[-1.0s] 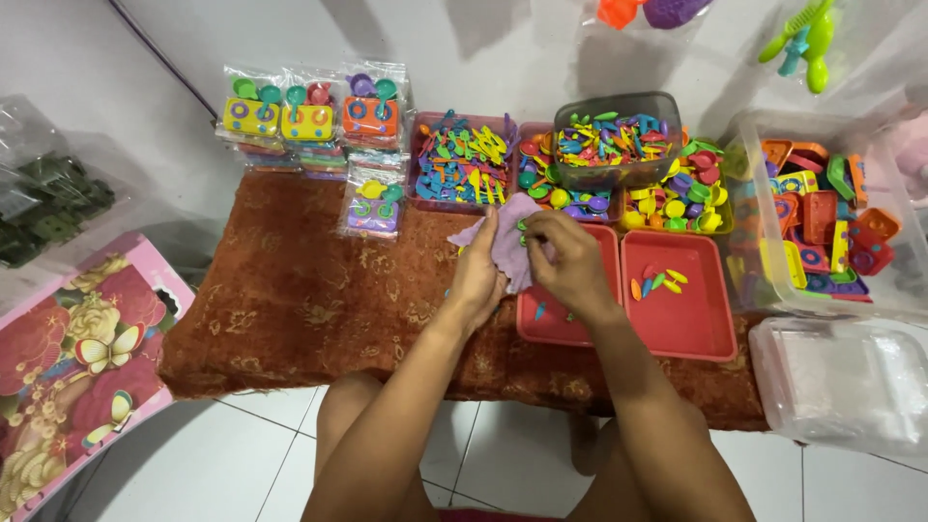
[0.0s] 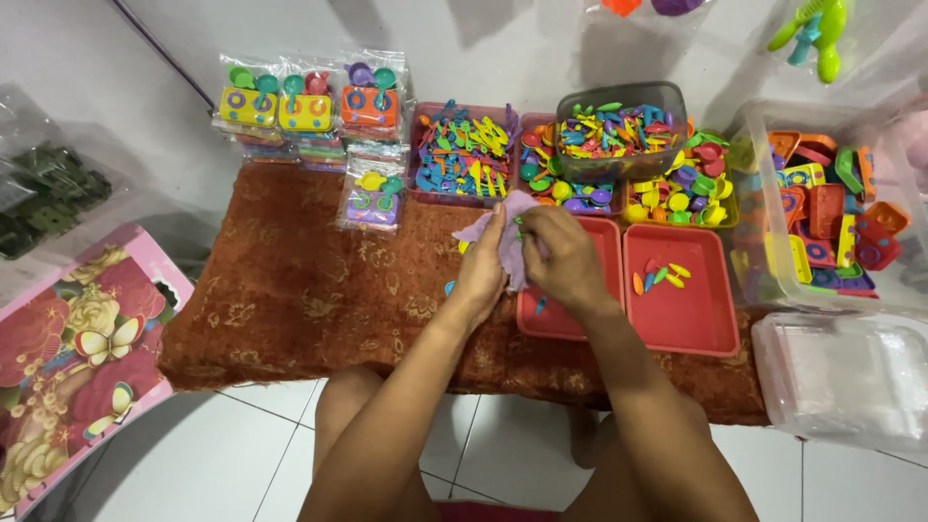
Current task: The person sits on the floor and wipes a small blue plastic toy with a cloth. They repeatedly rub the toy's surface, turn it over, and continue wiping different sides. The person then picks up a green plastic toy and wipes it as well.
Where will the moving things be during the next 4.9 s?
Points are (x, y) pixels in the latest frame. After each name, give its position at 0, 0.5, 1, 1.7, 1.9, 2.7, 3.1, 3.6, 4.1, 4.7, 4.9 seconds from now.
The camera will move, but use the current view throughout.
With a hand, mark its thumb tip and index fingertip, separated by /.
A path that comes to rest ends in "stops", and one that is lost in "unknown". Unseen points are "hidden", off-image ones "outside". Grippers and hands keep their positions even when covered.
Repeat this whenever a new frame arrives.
lilac cloth: (505, 235) (505, 233) (505, 230) (471, 208) (471, 212) (479, 212) (491, 220) (522, 244) (513, 229) (515, 228) (520, 218)
small green plastic toy: (519, 228) (514, 236) (518, 227) (510, 257) (500, 263) (484, 283) hidden hidden hidden hidden hidden
small yellow plastic toy: hidden hidden hidden hidden hidden (541, 247) (555, 207) (535, 246) (523, 236) (524, 212) (511, 230)
left hand: (508, 191)/(531, 209) (508, 203)/(528, 232) (513, 207)/(529, 241) (435, 179)/(459, 184) (434, 177)/(458, 184) (445, 186)/(459, 195) (459, 188)/(481, 193) (492, 206)/(524, 209) (485, 202)/(513, 202) (496, 199)/(526, 199) (495, 200)/(524, 202)
right hand: (527, 235)/(523, 231) (515, 244)/(511, 241) (525, 233)/(522, 229) (526, 256)/(517, 256) (516, 259)/(508, 255) (555, 245)/(552, 237) (567, 214)/(570, 198) (543, 238)/(538, 226) (535, 244)/(521, 239) (538, 227)/(524, 222) (525, 245)/(509, 240)

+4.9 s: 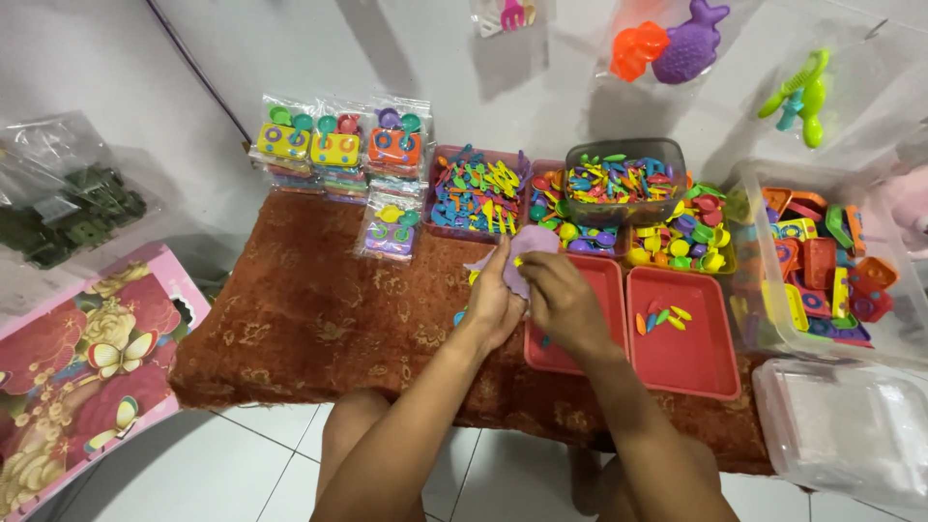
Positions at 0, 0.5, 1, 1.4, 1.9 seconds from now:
small yellow plastic toy: (519, 262) (540, 246) (519, 261) (523, 257) (526, 251)
right hand: (532, 277)/(517, 271) (552, 257)/(539, 251) (533, 274)/(518, 268) (537, 270)/(524, 263) (539, 262)/(526, 256)

